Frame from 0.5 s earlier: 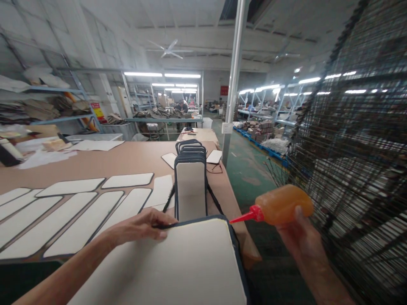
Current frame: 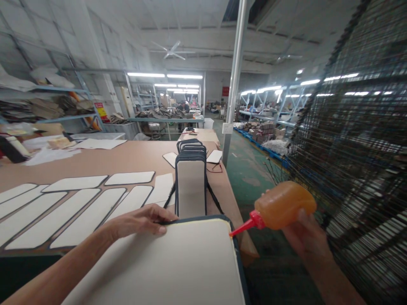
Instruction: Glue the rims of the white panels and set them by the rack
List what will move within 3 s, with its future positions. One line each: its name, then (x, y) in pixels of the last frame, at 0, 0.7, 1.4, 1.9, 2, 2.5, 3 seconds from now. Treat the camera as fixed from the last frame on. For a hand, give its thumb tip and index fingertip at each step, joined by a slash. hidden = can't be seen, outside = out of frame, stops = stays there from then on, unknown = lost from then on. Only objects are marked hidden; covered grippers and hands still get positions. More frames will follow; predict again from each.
amber glue bottle with red nozzle: (283, 206) (294, 224) (299, 226) (305, 234) (305, 234) (298, 234) (289, 231)
white panel with dark rim: (165, 271) (163, 275) (167, 259) (173, 245) (173, 244) (178, 241) (184, 239)
left hand: (169, 234)/(185, 233) (165, 233)/(182, 227) (167, 224)/(181, 217) (173, 222)/(185, 213) (174, 221)/(186, 213) (177, 220)/(187, 211) (181, 218)/(191, 209)
right hand: (299, 206)/(288, 189) (312, 224)/(296, 197) (310, 229)/(307, 208) (311, 237)/(313, 225) (310, 236)/(315, 228) (296, 237)/(302, 233) (290, 234)/(298, 224)

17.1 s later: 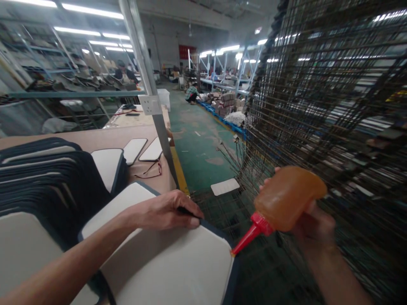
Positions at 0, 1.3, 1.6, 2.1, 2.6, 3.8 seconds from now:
amber glue bottle with red nozzle: (288, 198) (306, 221) (310, 216) (297, 218) (303, 216) (295, 223)
white panel with dark rim: (169, 267) (163, 257) (164, 258) (164, 259) (167, 255) (170, 276)
left hand: (202, 224)/(200, 236) (197, 203)/(192, 210) (199, 204)/(190, 211) (196, 203)/(189, 211) (190, 200)/(185, 207) (196, 213)/(190, 223)
right hand: (309, 194)/(286, 173) (324, 222)/(315, 200) (330, 217)/(321, 201) (315, 214)/(305, 198) (328, 215)/(306, 203) (312, 221)/(301, 210)

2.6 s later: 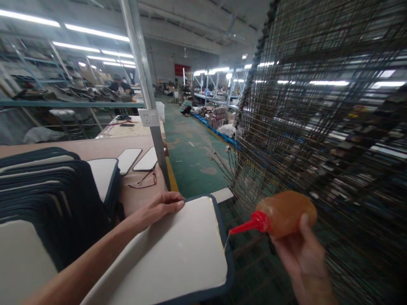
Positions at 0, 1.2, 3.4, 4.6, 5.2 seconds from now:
amber glue bottle with red nozzle: (284, 214) (279, 221) hidden (293, 218) (294, 222)
white panel with dark rim: (165, 257) (169, 277) (167, 253) (187, 247) (187, 247)
left hand: (187, 204)/(182, 212) (193, 215)/(187, 226) (182, 199)/(180, 206) (188, 196)/(185, 201) (194, 190)/(190, 195)
right hand: (301, 211)/(287, 203) (291, 218)/(284, 210) unknown

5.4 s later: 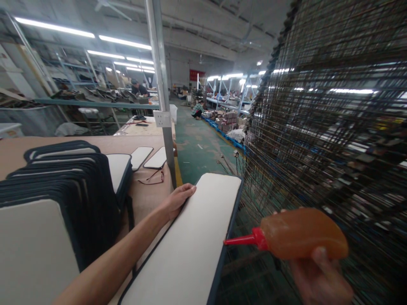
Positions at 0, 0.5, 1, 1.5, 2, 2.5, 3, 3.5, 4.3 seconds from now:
amber glue bottle with red nozzle: (303, 234) (306, 241) (302, 245) (299, 249) (313, 263) (289, 269) (273, 219) (278, 214) (267, 214)
white panel with dark rim: (189, 241) (193, 238) (194, 233) (193, 221) (196, 210) (202, 199) (208, 230) (215, 226) (193, 194)
left hand: (200, 188)/(195, 192) (202, 184)/(195, 188) (198, 180)/(192, 184) (188, 177)/(184, 181) (180, 177)/(180, 177) (179, 176)/(178, 177) (190, 184)/(188, 187) (205, 188)/(204, 190) (217, 192)/(221, 192)
right hand: (319, 238)/(310, 217) (320, 244)/(311, 221) (318, 250)/(308, 224) (311, 252)/(305, 225) (313, 268)/(323, 245) (300, 269)/(306, 248) (283, 215)/(274, 209) (289, 212)/(283, 206) (283, 213)/(271, 208)

